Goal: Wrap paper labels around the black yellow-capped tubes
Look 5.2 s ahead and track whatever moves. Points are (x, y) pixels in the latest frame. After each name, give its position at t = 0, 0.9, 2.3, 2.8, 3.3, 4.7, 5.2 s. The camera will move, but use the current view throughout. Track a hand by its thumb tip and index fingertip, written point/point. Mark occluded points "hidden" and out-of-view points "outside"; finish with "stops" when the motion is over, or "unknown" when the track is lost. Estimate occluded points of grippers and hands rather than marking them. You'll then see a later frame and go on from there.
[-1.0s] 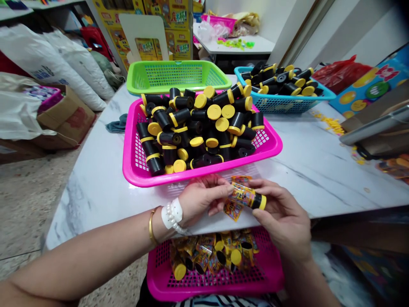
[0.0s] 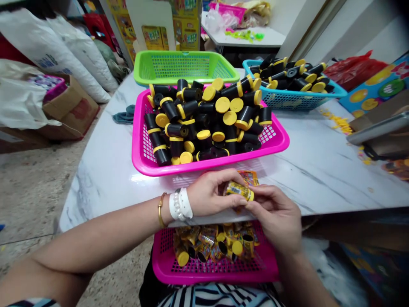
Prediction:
black tube with yellow cap: (242, 193) (244, 207) (241, 191) (244, 218) hidden hidden hidden
orange printed label sleeve: (238, 191) (243, 204) (236, 188) (243, 213) hidden hidden hidden
orange printed label sleeve: hidden hidden hidden hidden (236, 200) (252, 193) (253, 191)
left hand: (252, 203)/(248, 192) (257, 198)/(242, 203) (251, 184)/(242, 189) (251, 186)/(238, 195) (234, 198)/(229, 191) (249, 192)/(245, 190) (248, 187)/(242, 185)
right hand: (244, 203)/(250, 192) (252, 212)/(255, 209) (246, 200)/(250, 182) (246, 231)/(250, 227) (243, 205)/(240, 207) (258, 192)/(255, 200) (259, 190)/(256, 197)

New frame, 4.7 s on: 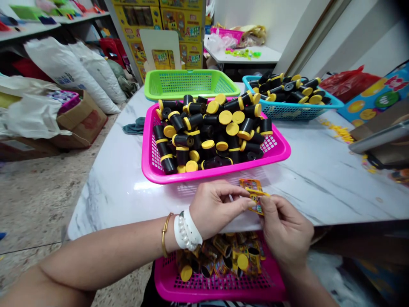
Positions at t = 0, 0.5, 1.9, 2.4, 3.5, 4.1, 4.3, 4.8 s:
orange printed label sleeve: (257, 200) (258, 199) (251, 200) (241, 188) (244, 190) (244, 195) stops
black tube with yellow cap: hidden hidden hidden (265, 146) (262, 201) stops
left hand: (255, 200)/(251, 198) (253, 195)/(247, 193) (251, 199)/(248, 202) (241, 187)/(241, 194) (240, 184)/(242, 192) (245, 188)/(242, 197) (241, 186)/(240, 194) (241, 186)/(242, 194)
right hand: (263, 200)/(260, 208) (264, 198)/(261, 205) (234, 142)/(244, 122) (269, 156)/(271, 142) (269, 205)/(268, 194) (267, 201)/(266, 197) stops

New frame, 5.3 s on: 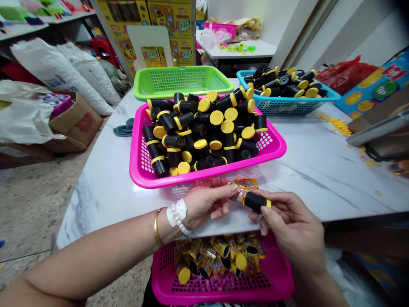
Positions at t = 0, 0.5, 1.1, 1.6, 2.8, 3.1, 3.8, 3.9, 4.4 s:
orange printed label sleeve: (240, 194) (236, 193) (236, 195) (237, 195) (243, 204) (241, 208) (234, 208) (231, 209) (232, 206)
black tube with yellow cap: (257, 203) (254, 202) (253, 204) (254, 204) (260, 218) (261, 221) (257, 215) (251, 215) (238, 208)
left hand: (238, 188)/(236, 196) (234, 187)/(233, 196) (232, 185)/(233, 196) (234, 185)/(235, 197) (254, 220)/(253, 185) (253, 226)/(252, 208) (255, 236)/(244, 202) (255, 237)/(248, 205) (249, 218)/(246, 201)
right hand: (261, 207)/(263, 199) (258, 214)/(263, 204) (256, 216)/(259, 204) (258, 217)/(260, 204) (263, 230)/(268, 213) (264, 231)/(268, 215) (259, 226)/(261, 210) (254, 227)/(255, 210) (249, 218)/(251, 199)

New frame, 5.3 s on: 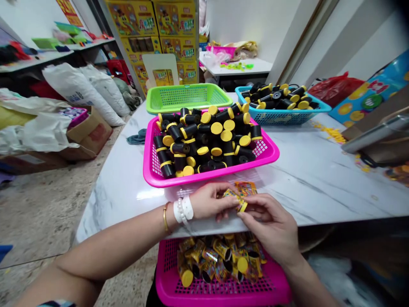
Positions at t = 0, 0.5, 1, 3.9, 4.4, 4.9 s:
orange printed label sleeve: (234, 199) (239, 205) (236, 209) hidden hidden hidden
black tube with yellow cap: (238, 202) (242, 208) (237, 212) hidden hidden hidden
small stack of orange labels: (246, 188) (246, 188) (246, 188) (246, 188) (245, 189) (239, 193)
left hand: (245, 201)/(242, 199) (246, 196)/(237, 199) (247, 199)/(239, 211) unknown
right hand: (242, 214)/(245, 202) (245, 215)/(244, 203) (246, 216)/(246, 213) unknown

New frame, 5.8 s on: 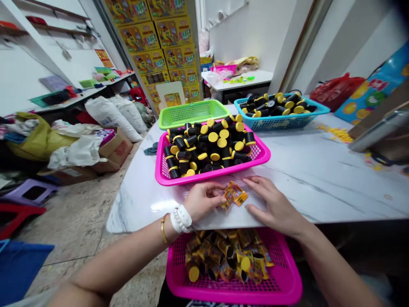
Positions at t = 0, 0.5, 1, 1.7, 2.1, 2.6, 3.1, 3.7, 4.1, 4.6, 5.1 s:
orange printed label sleeve: (228, 197) (228, 223) (222, 238) (216, 232) (210, 232) (183, 228) (172, 223) (181, 227) (186, 225) (191, 222) (187, 228)
black tube with yellow cap: hidden hidden hidden hidden hidden hidden hidden (201, 218) (204, 216) (207, 217) (202, 226)
left hand: (229, 200)/(227, 192) (224, 224)/(225, 223) (219, 248)/(214, 247) (200, 244)/(208, 246) (199, 244)/(205, 239) (177, 231)/(185, 228) (167, 220)/(173, 223) (175, 226)/(177, 228) (179, 223)/(181, 224) (183, 219)/(189, 220) (191, 234)/(192, 215)
right hand: (250, 203)/(242, 182) (248, 220)/(241, 204) (224, 247)/(224, 251) (219, 231)/(222, 239) (214, 238)/(216, 245) (187, 232)/(196, 243) (200, 161)/(204, 150) (202, 219)/(207, 208) (206, 217)/(210, 207) (206, 222)/(212, 209) (209, 237)/(210, 219)

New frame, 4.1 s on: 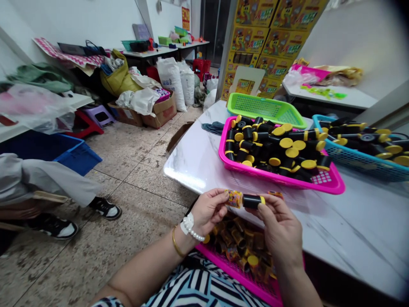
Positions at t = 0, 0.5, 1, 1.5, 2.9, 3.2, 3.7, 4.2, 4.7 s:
orange printed label sleeve: (235, 199) (240, 199) (238, 202) (246, 213) (256, 219) (252, 219) hidden hidden hidden
black tube with yellow cap: (253, 201) (254, 203) (252, 208) (251, 216) (258, 222) (253, 223) hidden hidden hidden
small stack of orange labels: (276, 195) (276, 195) (276, 195) (276, 195) (276, 195) (276, 195) (276, 195) (276, 198) (268, 200)
left hand: (232, 195)/(228, 196) (237, 193)/(235, 197) (248, 208)/(243, 195) (258, 227)/(255, 212) (255, 213)/(252, 219) (258, 215)/(254, 228) (257, 239)/(249, 216) (270, 200)/(262, 201) (263, 191)/(259, 196)
right hand: (259, 203)/(260, 197) (254, 207)/(261, 200) (256, 218)/(263, 206) (260, 227)/(262, 215) (261, 232)/(264, 224) (261, 230)/(263, 225) (276, 219)/(273, 212) (279, 204)/(275, 198) (268, 210)/(273, 199)

